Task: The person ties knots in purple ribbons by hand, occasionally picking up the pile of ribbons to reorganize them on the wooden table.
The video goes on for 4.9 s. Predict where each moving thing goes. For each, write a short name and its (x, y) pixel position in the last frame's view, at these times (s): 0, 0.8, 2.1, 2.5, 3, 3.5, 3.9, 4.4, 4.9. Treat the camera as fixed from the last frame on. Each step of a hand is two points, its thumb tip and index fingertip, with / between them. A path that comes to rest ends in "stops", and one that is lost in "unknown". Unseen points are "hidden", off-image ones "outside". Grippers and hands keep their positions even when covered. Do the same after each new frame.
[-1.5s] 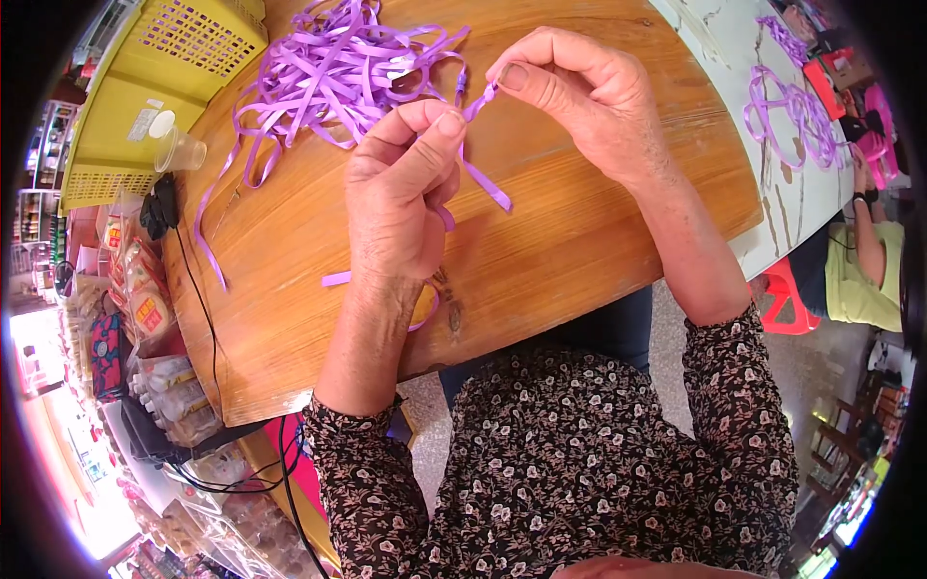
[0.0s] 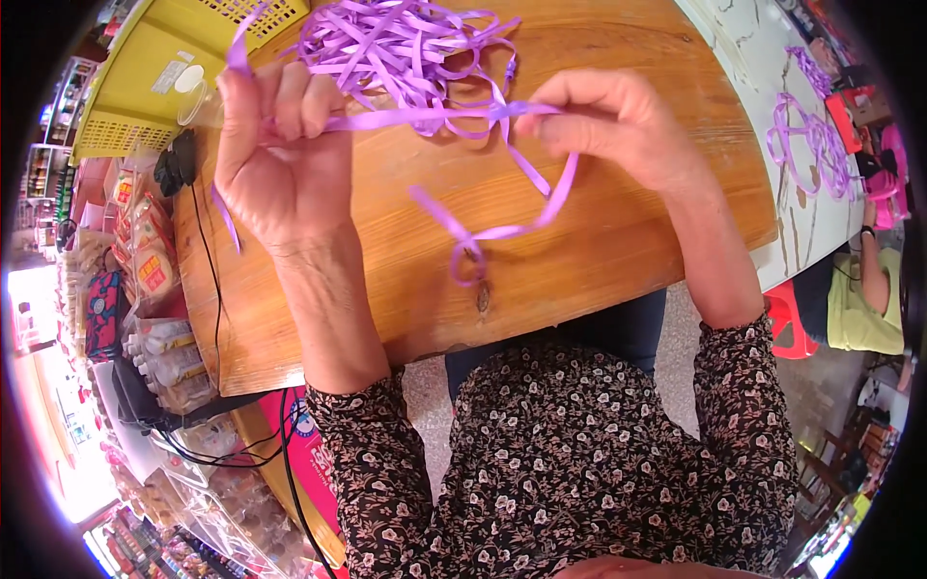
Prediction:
purple ribbon: (510, 109) (539, 110) (531, 98) (498, 138) (525, 112) (515, 79) (529, 103) (511, 94) (508, 97)
left hand: (226, 76)/(239, 97) (530, 86)/(532, 67) (531, 95)/(539, 87) (510, 87)/(514, 87) (526, 107)/(532, 103) (502, 95)/(508, 90) (513, 117)/(517, 111) (493, 97)/(495, 89) (493, 95)/(494, 92)
right hand: (541, 133)/(522, 128) (552, 107)/(533, 95) (554, 89)/(538, 74) (557, 85)/(541, 68) (551, 110)/(532, 85) (577, 77)/(556, 47) (558, 102)/(532, 69) (559, 113)/(544, 93) (554, 110)/(528, 89)

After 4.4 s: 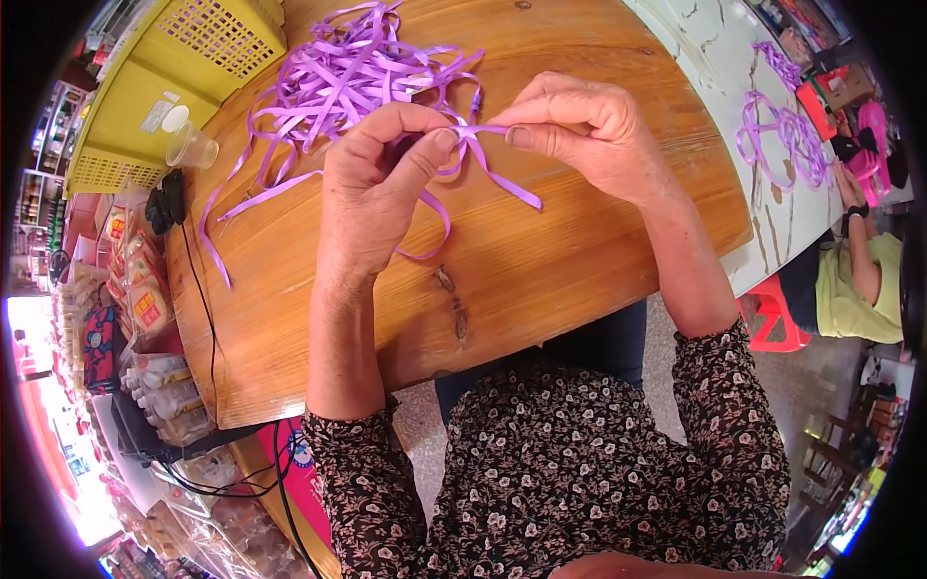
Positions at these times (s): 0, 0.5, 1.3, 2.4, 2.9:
left hand: (451, 136)/(453, 128) (452, 133)/(453, 130) (456, 133)/(459, 130) (466, 131)/(463, 120) (485, 137)/(483, 121)
right hand: (515, 145)/(500, 127) (512, 141)/(484, 124) (500, 159)/(493, 150) (505, 139)/(477, 109) (508, 136)/(483, 112)

